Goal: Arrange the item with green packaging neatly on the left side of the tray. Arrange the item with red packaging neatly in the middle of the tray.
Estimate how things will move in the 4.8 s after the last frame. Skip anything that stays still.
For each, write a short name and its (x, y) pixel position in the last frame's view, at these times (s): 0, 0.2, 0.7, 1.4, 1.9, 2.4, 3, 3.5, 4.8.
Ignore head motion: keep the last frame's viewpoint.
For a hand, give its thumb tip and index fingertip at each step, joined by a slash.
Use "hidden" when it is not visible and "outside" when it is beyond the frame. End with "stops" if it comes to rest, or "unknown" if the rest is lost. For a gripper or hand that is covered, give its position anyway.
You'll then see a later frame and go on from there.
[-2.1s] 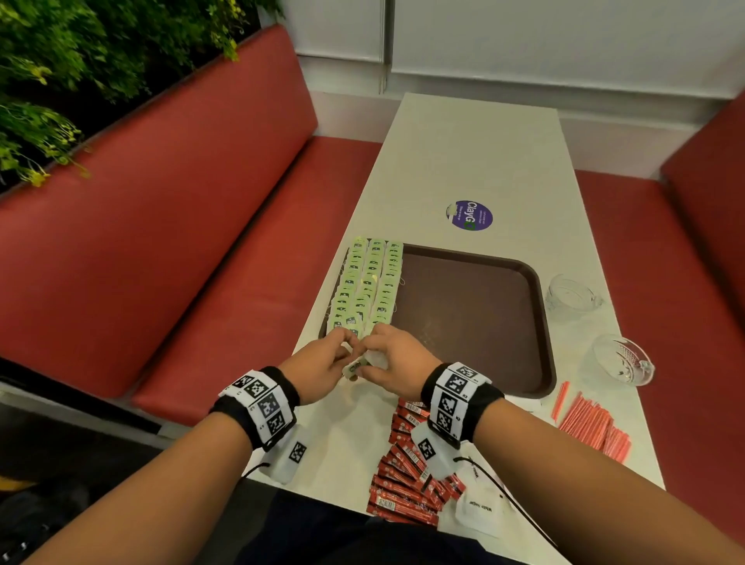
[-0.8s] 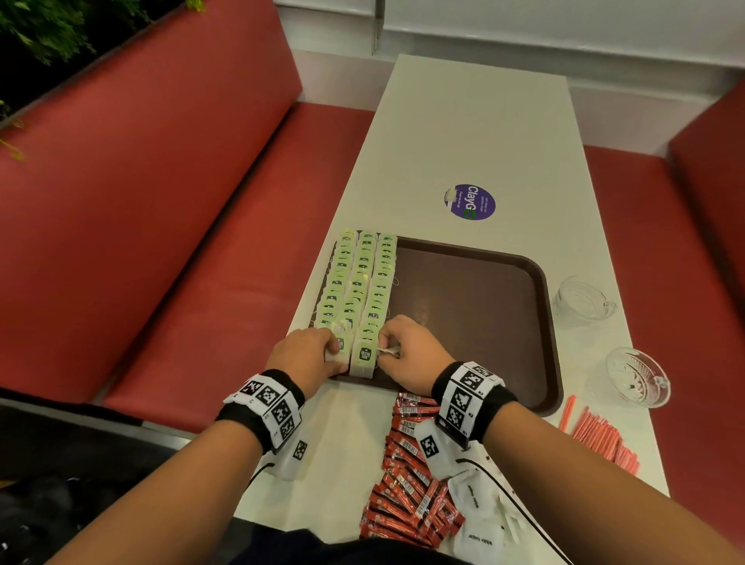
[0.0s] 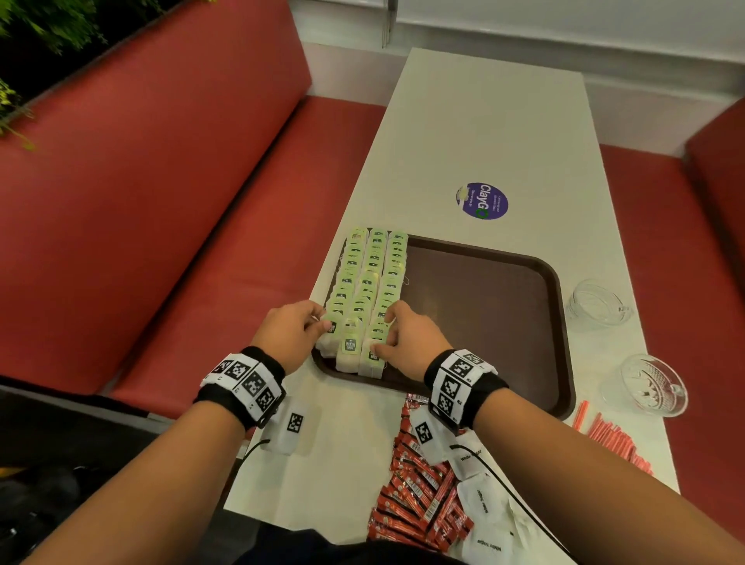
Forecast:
red Nescafe sachet: hidden hidden hidden hidden hidden hidden (410, 409) (428, 336) (438, 254)
red Nescafe sachet: hidden hidden hidden hidden hidden hidden hidden (433, 364) (455, 309)
red Nescafe sachet: hidden hidden hidden hidden hidden hidden hidden (429, 372) (450, 315)
red Nescafe sachet: hidden hidden hidden hidden hidden hidden hidden (425, 377) (446, 318)
left hand: (327, 320)/(324, 321) (331, 333)/(326, 332) (335, 350)/(319, 347) (423, 499)/(418, 472) (400, 542)/(411, 486) (394, 503)/(393, 476) (403, 420)/(400, 413) (416, 342)/(424, 344) (418, 249)/(422, 247)
right hand: (371, 347)/(385, 324) (372, 362)/(391, 329) (371, 362)/(392, 328) (433, 447)/(442, 432) (434, 520)/(423, 475) (432, 494)/(436, 487) (457, 417)/(440, 407) (442, 365)/(437, 366) (465, 316)/(459, 311)

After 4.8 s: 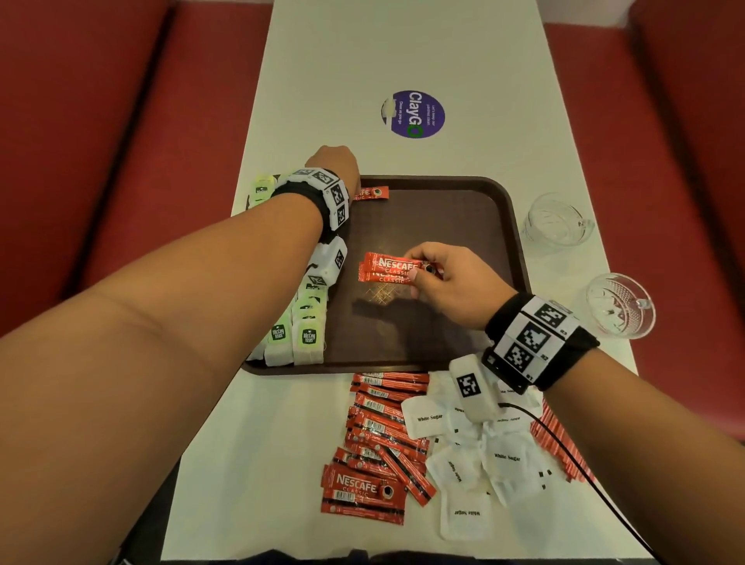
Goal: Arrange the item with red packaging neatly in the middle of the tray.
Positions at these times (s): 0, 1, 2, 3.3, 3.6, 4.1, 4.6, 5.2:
red Nescafe sachet: (393, 264) (367, 210) (376, 198) stops
red Nescafe sachet: (388, 275) (403, 270) (417, 251) (377, 210) stops
red Nescafe sachet: (384, 278) (400, 276) hidden (433, 238) (424, 236) (411, 240) (372, 220) (379, 216)
left hand: (343, 191)/(348, 188) (355, 205)/(354, 204) (402, 248)/(405, 243) (364, 210)/(363, 191) (392, 180)/(385, 178) (401, 238)/(400, 237) (357, 222)/(354, 216) (363, 220)/(361, 205)
right hand: (406, 272)/(398, 267) (417, 271)/(408, 268) (425, 255)/(425, 248) (436, 246)/(433, 244) (431, 242)/(425, 239) (431, 241)/(425, 226) (423, 352)/(422, 329) (431, 364)/(420, 362)

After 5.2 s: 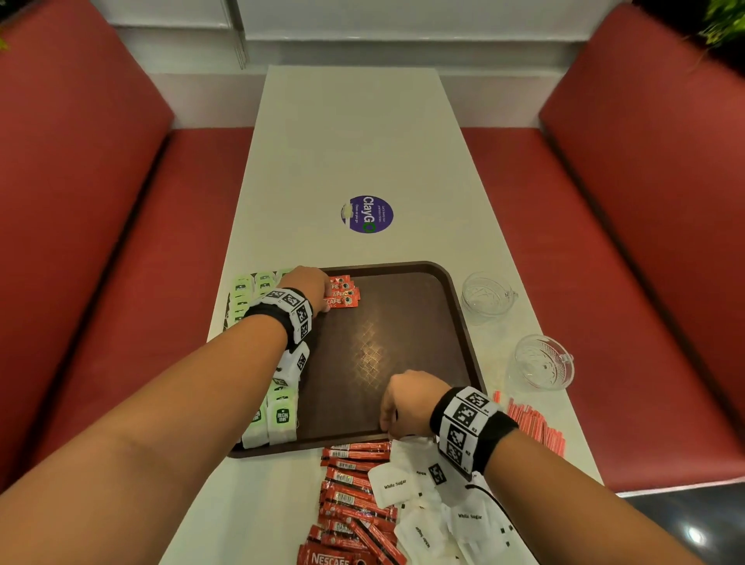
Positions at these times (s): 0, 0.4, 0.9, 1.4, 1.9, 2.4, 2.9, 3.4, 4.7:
red Nescafe sachet: hidden hidden (352, 457) (351, 455) (340, 406) (343, 376) (335, 311) stops
red Nescafe sachet: hidden hidden hidden (356, 463) (348, 413) (359, 364) (373, 335) (365, 337) (339, 319)
left hand: (328, 306)/(326, 293) (349, 316)/(343, 311) (349, 471)/(352, 444) (351, 455)/(348, 451) (330, 416)/(341, 411) (330, 373)/(336, 364) (317, 307)/(317, 308) (322, 297)/(319, 298) (323, 312)/(317, 310)
right hand: (393, 431)/(384, 430) (380, 434)/(374, 425) (368, 462)/(367, 444) (357, 466)/(359, 448) (347, 411)/(344, 427) (354, 374)/(361, 387) (376, 342)/(381, 349) (375, 347)/(373, 348) (364, 438)/(372, 437)

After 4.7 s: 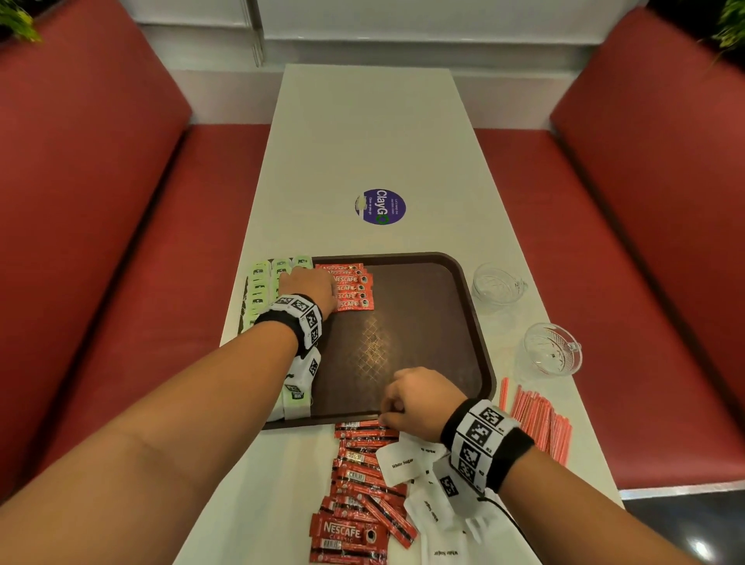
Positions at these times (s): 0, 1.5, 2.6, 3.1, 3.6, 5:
red Nescafe sachet: hidden (367, 435) (359, 372) (352, 321) (362, 316) (348, 312)
red Nescafe sachet: hidden (385, 395) (391, 361) (399, 336) (399, 346) (370, 347)
left hand: (337, 298)/(332, 295) (357, 453)/(350, 435) (343, 359)/(341, 361) (337, 316)/(331, 316) (357, 317)/(361, 297) (358, 349)/(358, 344)
right hand: (377, 415)/(384, 415) (404, 408)/(401, 409) (383, 366)/(386, 380) (390, 337)/(393, 334) (391, 349)/(393, 352) (381, 346)/(377, 346)

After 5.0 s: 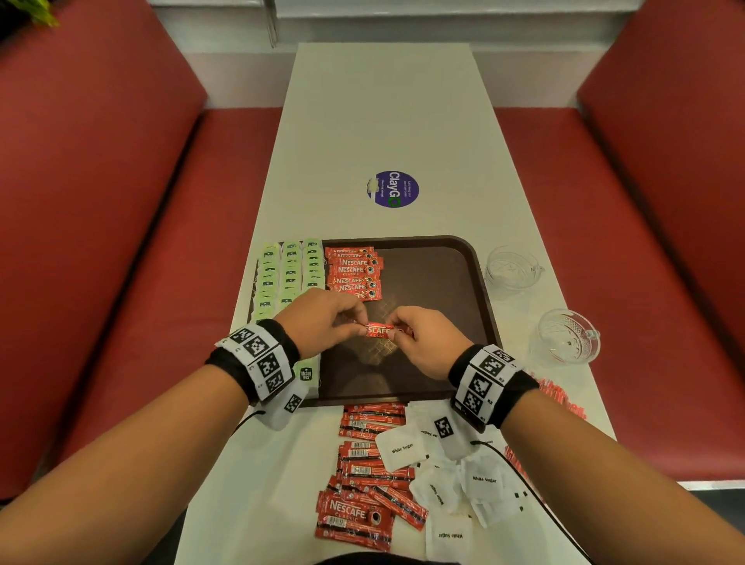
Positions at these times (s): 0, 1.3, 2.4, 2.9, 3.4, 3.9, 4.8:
red Nescafe sachet: (378, 331) (358, 304) stops
red Nescafe sachet: hidden hidden (359, 431) (354, 414) (354, 375) (359, 320) (371, 311)
red Nescafe sachet: hidden hidden (366, 431) (375, 407) (382, 368) (397, 342) (390, 339)
left hand: (365, 332)/(366, 327) (364, 347)/(364, 342) (347, 428)/(337, 419) (340, 418)/(328, 417) (342, 372)/(346, 368) (346, 313)/(341, 315) (373, 300)/(369, 295)
right hand: (389, 330)/(385, 330) (385, 413)/(389, 410) (387, 429)/(386, 428) (403, 405)/(402, 410) (375, 375)/(380, 382) (397, 348)/(391, 330) (405, 338)/(401, 352)

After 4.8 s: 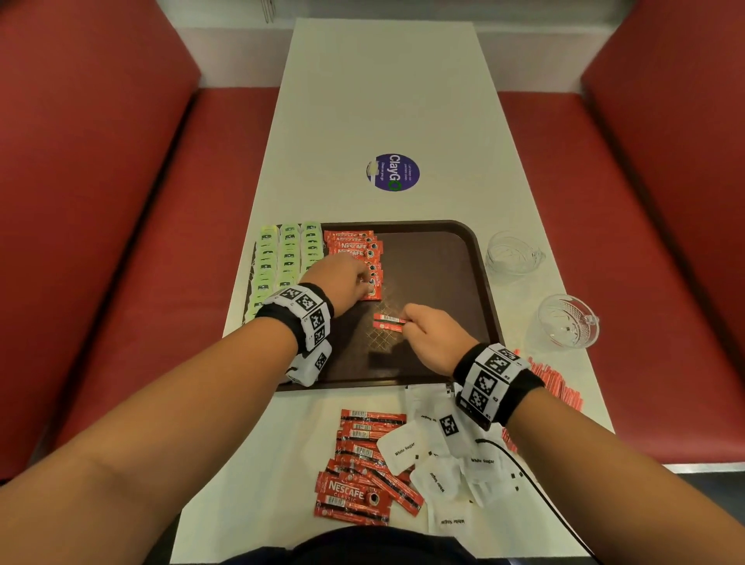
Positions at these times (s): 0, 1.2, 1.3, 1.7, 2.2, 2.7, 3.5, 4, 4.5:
red Nescafe sachet: (390, 323) (365, 312) (359, 309) (365, 306) (365, 303) (354, 306) stops
red Nescafe sachet: (372, 416) (372, 416) (372, 416) (372, 416) (372, 416) (372, 416) (348, 395) (334, 349) (340, 328)
red Nescafe sachet: (368, 425) (368, 425) (368, 425) (368, 425) (368, 425) (368, 425) (359, 394) (377, 339) (387, 315)
left hand: (373, 284)/(368, 279) (351, 310)/(350, 309) (347, 303)/(341, 305) (355, 307)/(352, 300) (363, 307)/(357, 301) (362, 454)/(356, 422) (342, 412)/(340, 404) (311, 370)/(307, 372) (307, 349)/(304, 345)
right hand: (404, 322)/(401, 336) (384, 332)/(389, 308) (387, 358)/(391, 334) (399, 381)/(392, 376) (389, 384)/(390, 377) (364, 470)/(373, 417) (348, 409)/(353, 402) (373, 359)/(360, 347) (355, 327)/(360, 321)

